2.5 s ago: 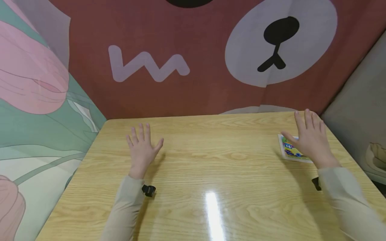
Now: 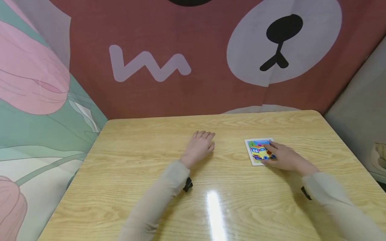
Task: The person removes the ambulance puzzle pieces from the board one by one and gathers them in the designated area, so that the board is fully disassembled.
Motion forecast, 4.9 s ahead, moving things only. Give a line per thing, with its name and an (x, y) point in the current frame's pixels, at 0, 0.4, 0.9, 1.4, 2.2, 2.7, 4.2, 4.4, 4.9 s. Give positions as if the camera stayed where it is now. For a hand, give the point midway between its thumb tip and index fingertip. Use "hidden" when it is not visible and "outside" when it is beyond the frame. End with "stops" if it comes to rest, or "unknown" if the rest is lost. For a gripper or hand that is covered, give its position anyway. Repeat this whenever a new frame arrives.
white ambulance puzzle board: (261, 152) (248, 152) (239, 153) (229, 153) (217, 151) (210, 151) stops
green corner puzzle piece: (252, 144) (239, 145) (230, 145) (221, 145) (210, 143) (203, 144) stops
blue and red edge puzzle piece: (260, 143) (246, 143) (238, 145) (228, 144) (216, 143) (209, 143) stops
blue and orange corner puzzle piece: (267, 143) (254, 142) (245, 143) (234, 143) hidden hidden hidden hidden hidden
ambulance windshield puzzle piece: (254, 150) (241, 151) (232, 151) (222, 151) (210, 149) (204, 149) stops
left hand: (216, 138) (226, 149) (231, 159) (221, 159) (209, 150) (204, 145) stops
right hand: (264, 154) (251, 154) (243, 154) (237, 151) (224, 150) (217, 150) unknown

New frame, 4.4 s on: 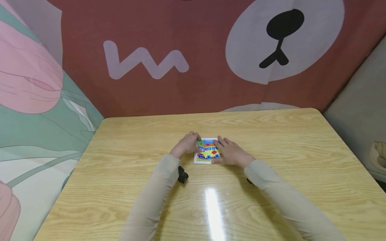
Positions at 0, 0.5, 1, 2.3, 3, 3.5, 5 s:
green corner puzzle piece: (200, 143) (200, 143) (200, 143) (201, 142) (195, 138) (177, 139) (154, 143)
left hand: (203, 146) (204, 145) (204, 145) (205, 145) (196, 136) (177, 139) (154, 143)

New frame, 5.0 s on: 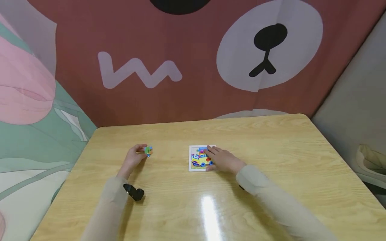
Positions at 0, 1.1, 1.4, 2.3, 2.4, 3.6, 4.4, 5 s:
blue and red edge puzzle piece: (203, 149) (203, 149) (203, 149) (203, 149) (203, 149) (203, 149) (203, 149) (195, 145)
left hand: (148, 150) (144, 151) (143, 152) (158, 146) (167, 145) (202, 152) (202, 148) (194, 144)

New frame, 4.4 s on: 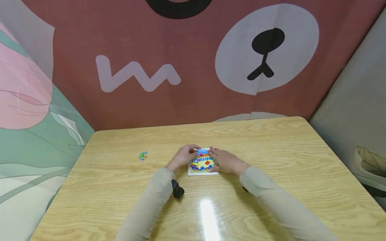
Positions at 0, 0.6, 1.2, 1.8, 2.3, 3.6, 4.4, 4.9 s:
blue and red edge puzzle piece: (202, 152) (194, 149) (179, 151) (162, 154) (159, 153) stops
left hand: (201, 151) (193, 147) (176, 150) (160, 153) (158, 154) (162, 151) (200, 152) (208, 152)

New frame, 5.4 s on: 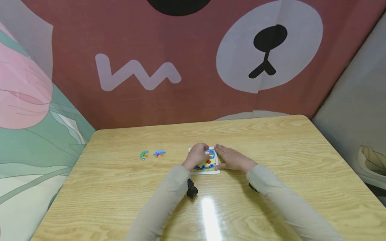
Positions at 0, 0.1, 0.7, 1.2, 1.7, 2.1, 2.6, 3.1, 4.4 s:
blue and orange corner puzzle piece: (211, 153) (211, 153) (211, 153) (211, 153) (211, 153) (211, 153) (211, 153) (211, 152) (201, 147)
left hand: (211, 153) (211, 153) (210, 153) (209, 154) (208, 150) (207, 150) (208, 149) (208, 149) (201, 143)

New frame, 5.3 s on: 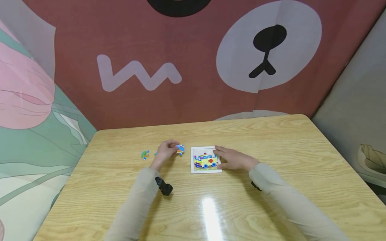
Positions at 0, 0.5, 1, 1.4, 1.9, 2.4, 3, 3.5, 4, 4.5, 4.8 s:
left hand: (180, 146) (176, 148) (177, 150) (177, 150) (184, 150) (196, 158) (199, 158) (199, 158) (199, 158) (199, 157) (198, 154)

